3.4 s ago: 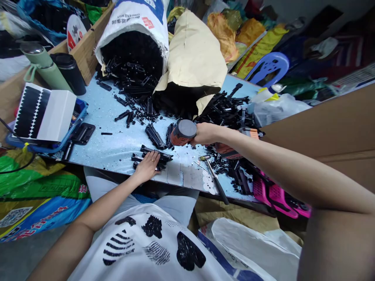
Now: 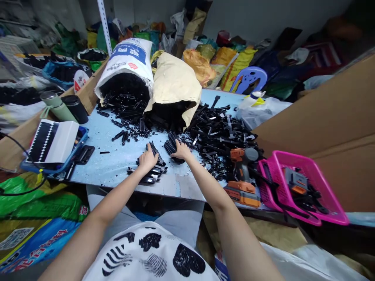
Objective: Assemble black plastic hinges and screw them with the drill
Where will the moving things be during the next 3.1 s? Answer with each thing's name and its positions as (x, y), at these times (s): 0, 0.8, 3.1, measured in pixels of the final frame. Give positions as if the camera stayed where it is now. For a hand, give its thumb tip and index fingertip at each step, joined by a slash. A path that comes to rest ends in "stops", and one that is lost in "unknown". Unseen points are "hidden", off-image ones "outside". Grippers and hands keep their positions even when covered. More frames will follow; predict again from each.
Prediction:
left hand: (156, 154)/(147, 143) (143, 166)/(144, 170) unknown
right hand: (171, 155)/(177, 140) (147, 158)/(148, 149) (11, 233)/(29, 205)

